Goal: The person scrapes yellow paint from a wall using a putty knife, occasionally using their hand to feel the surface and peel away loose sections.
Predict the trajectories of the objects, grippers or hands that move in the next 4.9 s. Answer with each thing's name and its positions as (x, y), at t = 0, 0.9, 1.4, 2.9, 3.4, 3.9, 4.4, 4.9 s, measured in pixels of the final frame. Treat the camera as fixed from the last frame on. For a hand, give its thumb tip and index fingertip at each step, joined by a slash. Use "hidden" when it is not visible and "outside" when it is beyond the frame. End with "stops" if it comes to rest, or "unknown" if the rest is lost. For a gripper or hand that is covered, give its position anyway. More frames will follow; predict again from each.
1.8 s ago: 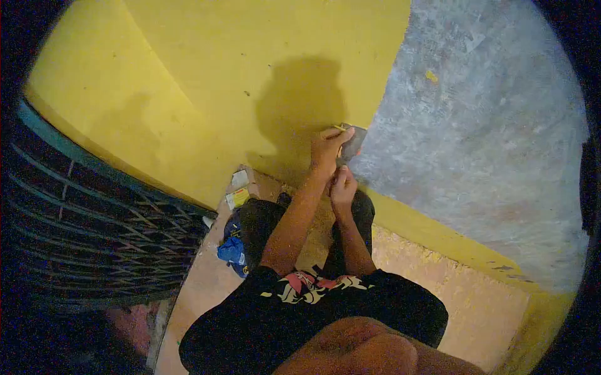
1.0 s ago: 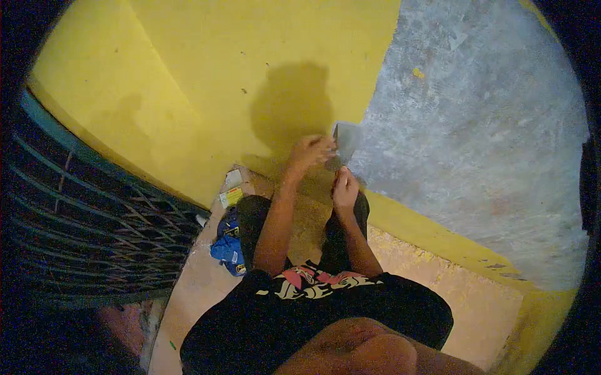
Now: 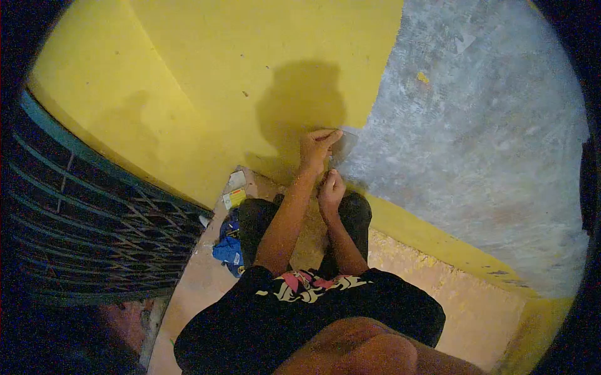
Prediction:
metal putty knife with wooden handle: (338, 157) (357, 131) (344, 158) (353, 158) (359, 158) stops
left hand: (339, 133)/(337, 135) (334, 111)/(339, 119) (346, 138)/(345, 142) (352, 132)/(355, 136) (352, 133)/(358, 135) stops
right hand: (332, 171)/(326, 184) (353, 146)/(346, 159) (341, 172)/(334, 186) (352, 173)/(347, 180) (360, 172)/(357, 188) (366, 169)/(370, 182) (365, 172)/(363, 190) (361, 173)/(360, 191)

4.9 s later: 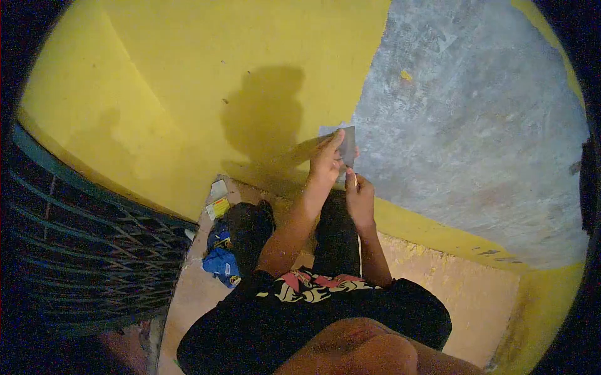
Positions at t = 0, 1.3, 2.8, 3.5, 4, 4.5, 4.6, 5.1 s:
metal putty knife with wooden handle: (349, 157) (358, 151) (361, 145) (372, 147) (345, 125) (368, 146) (366, 141) (365, 150)
left hand: (341, 133)/(345, 135) (341, 128)/(347, 131) (346, 126)/(351, 126) (357, 127)/(363, 128) (323, 109)/(333, 105) (353, 123)/(359, 125) (349, 119)/(355, 121) (349, 125)/(351, 127)
right hand: (348, 171)/(349, 188) (359, 164)/(367, 177) (366, 155)/(370, 175) (376, 161)/(378, 181) (355, 134)/(364, 146) (370, 158)/(373, 179) (370, 153)/(371, 176) (364, 162)/(368, 181)

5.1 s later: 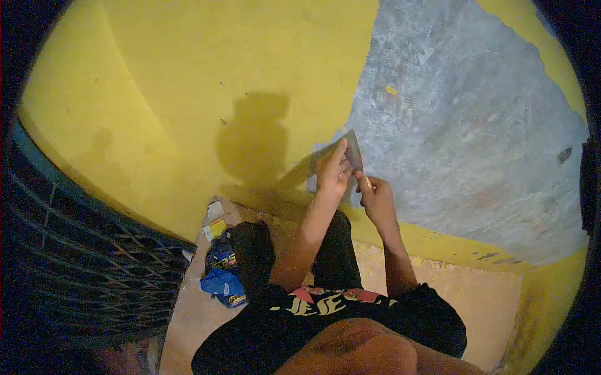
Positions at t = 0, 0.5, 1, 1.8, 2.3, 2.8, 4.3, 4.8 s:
metal putty knife with wooden handle: (357, 163) (347, 154) (353, 160) (354, 161) (354, 167) (356, 165) (354, 145) (367, 153)
left hand: (341, 140)/(343, 143) (330, 136)/(336, 137) (339, 141)/(342, 145) (340, 141)/(344, 144) (339, 144)/(342, 146) (340, 143)/(343, 146) (336, 131)/(342, 134) (347, 128)/(349, 133)
right hand: (357, 174)/(361, 192) (351, 164)/(356, 185) (355, 170)/(357, 191) (358, 171)/(359, 189) (358, 183)/(357, 186) (361, 176)/(361, 182) (367, 160)/(371, 166) (373, 163)/(372, 176)

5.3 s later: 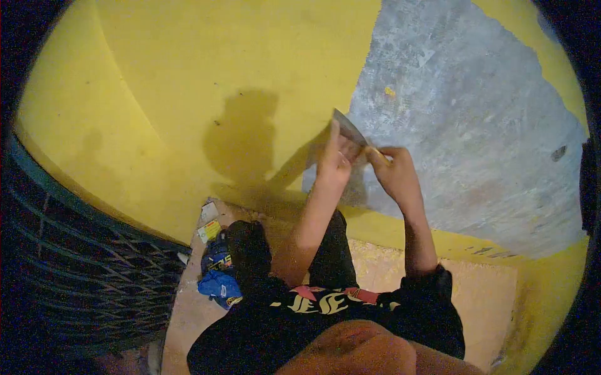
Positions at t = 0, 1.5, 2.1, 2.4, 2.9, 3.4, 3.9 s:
metal putty knife with wooden handle: (360, 140) (368, 143) (348, 133) (372, 142) (370, 134) stops
left hand: (338, 126)/(347, 130) (344, 118)/(348, 122) (324, 112)/(335, 114) (349, 115)/(358, 120) (342, 110)/(354, 115) stops
right hand: (373, 149)/(380, 155) (378, 155)/(381, 166) (355, 144)/(363, 152) (377, 155)/(382, 166) (381, 142)/(385, 155) (372, 146)/(380, 154) (377, 147)/(379, 155)

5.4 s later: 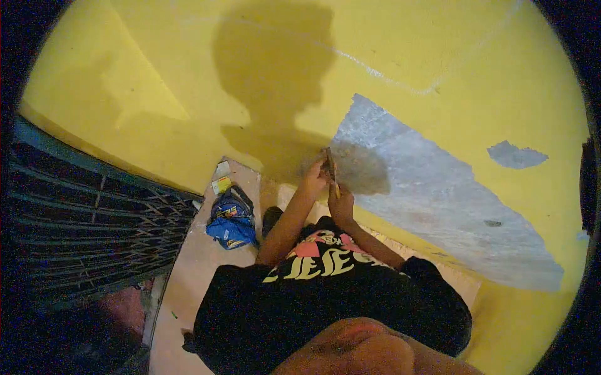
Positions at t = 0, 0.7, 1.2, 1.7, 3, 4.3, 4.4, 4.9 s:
metal putty knife with wooden handle: (332, 172) (330, 169) (336, 174) (332, 170) (332, 167) (322, 158) (327, 160) (330, 169)
left hand: (322, 159)/(327, 158) (321, 156)/(325, 156) (326, 157)/(331, 157) (326, 161)/(329, 156) (321, 153)/(324, 152) (307, 145)/(313, 143) (315, 150)/(321, 147) (318, 160)/(324, 159)
right hand: (330, 186)/(333, 185) (329, 179)/(333, 180) (336, 183)/(338, 187) (331, 180)/(333, 185) (330, 180)/(335, 179) (325, 167)/(329, 169) (328, 171)/(331, 174) (332, 178)/(336, 179)

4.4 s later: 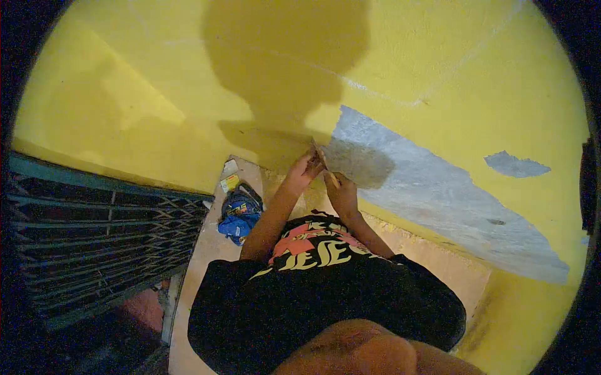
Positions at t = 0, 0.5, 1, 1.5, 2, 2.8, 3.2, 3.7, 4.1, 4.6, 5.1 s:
metal putty knife with wooden handle: (324, 164) (329, 171) (337, 172) (337, 172) (316, 159) (335, 168) (333, 163) (338, 170) stops
left hand: (312, 154)/(318, 151) (318, 161)/(323, 160) (331, 167)/(337, 162) (325, 153)/(331, 154) (301, 145)/(307, 144) (322, 151)/(328, 152) (318, 152)/(324, 150) (327, 153)/(331, 153) (327, 152)/(331, 149) (322, 145)/(327, 150) (326, 149)/(331, 149)
right hand: (325, 176)/(329, 178) (330, 182)/(335, 182) (337, 186)/(342, 187) (338, 181)/(339, 188) (315, 169)/(321, 168) (336, 180)/(338, 185) (334, 172)/(340, 174) (340, 181)/(341, 187) stops

